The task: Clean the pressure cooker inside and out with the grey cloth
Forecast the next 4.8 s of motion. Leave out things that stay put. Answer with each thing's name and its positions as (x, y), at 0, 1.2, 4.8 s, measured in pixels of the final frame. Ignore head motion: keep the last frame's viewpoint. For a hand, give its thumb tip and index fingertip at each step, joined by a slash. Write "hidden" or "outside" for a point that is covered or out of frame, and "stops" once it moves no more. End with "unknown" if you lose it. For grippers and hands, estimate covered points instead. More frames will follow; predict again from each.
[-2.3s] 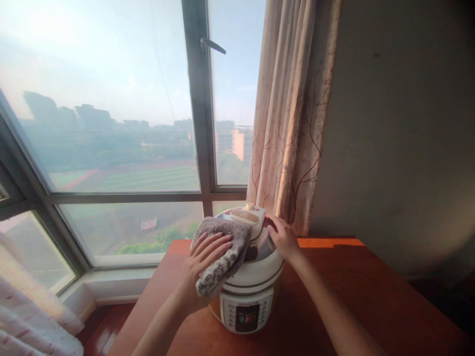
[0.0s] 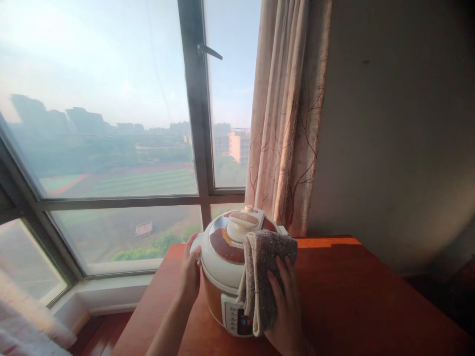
grey cloth: (266, 275) (253, 254) (262, 297)
right hand: (258, 301)/(266, 273) (267, 291)/(246, 255) (254, 308)/(250, 283)

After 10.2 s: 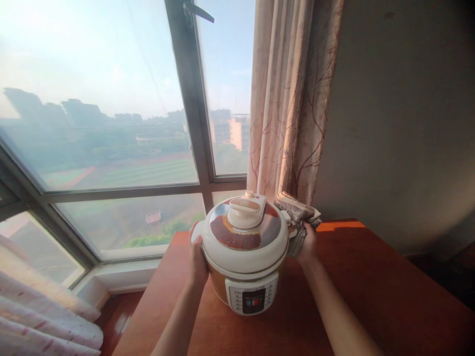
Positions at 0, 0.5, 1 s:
grey cloth: (298, 220) (296, 247) (294, 276)
right hand: (299, 220)/(289, 217) (281, 230)/(280, 230) (284, 283)/(284, 278)

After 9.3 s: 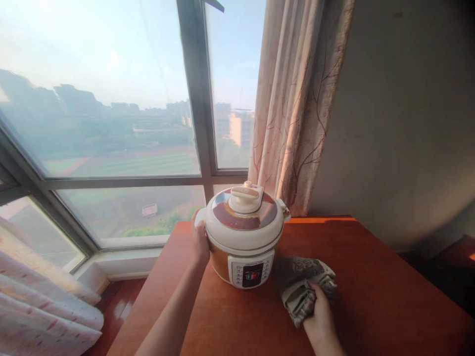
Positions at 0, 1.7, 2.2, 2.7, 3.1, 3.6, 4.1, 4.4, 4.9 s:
grey cloth: (304, 285) (248, 276) (247, 294) (254, 293) (266, 288) (248, 309) (227, 280) (214, 303) (164, 284)
left hand: (204, 220)/(204, 212) (203, 221)/(202, 211) (203, 221)/(201, 211) (203, 222)/(202, 211) (203, 222)/(202, 211) (203, 221)/(202, 211) (182, 290)/(204, 271) (185, 303)/(202, 282) (139, 292)/(150, 271)
right hand: (302, 281)/(301, 282) (253, 272)/(257, 259) (253, 295)/(256, 286) (268, 281)/(265, 277) (275, 281)/(272, 281) (254, 297)/(250, 293) (230, 277)/(230, 261) (224, 302)/(219, 288) (263, 196)/(257, 194)

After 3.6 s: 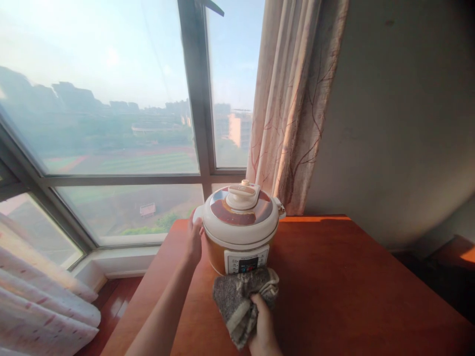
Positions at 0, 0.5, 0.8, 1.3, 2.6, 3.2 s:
grey cloth: (243, 302) (223, 272) (211, 294) (163, 277) hidden (248, 249)
left hand: (201, 217)/(200, 208) (179, 283)/(202, 266) (182, 295)/(199, 276) (139, 283)/(149, 264) unknown
right hand: (249, 289)/(246, 286) (226, 269)/(227, 255) (219, 292)/(215, 279) (258, 193)/(253, 192) (275, 196)/(268, 194) (274, 196)/(268, 194)

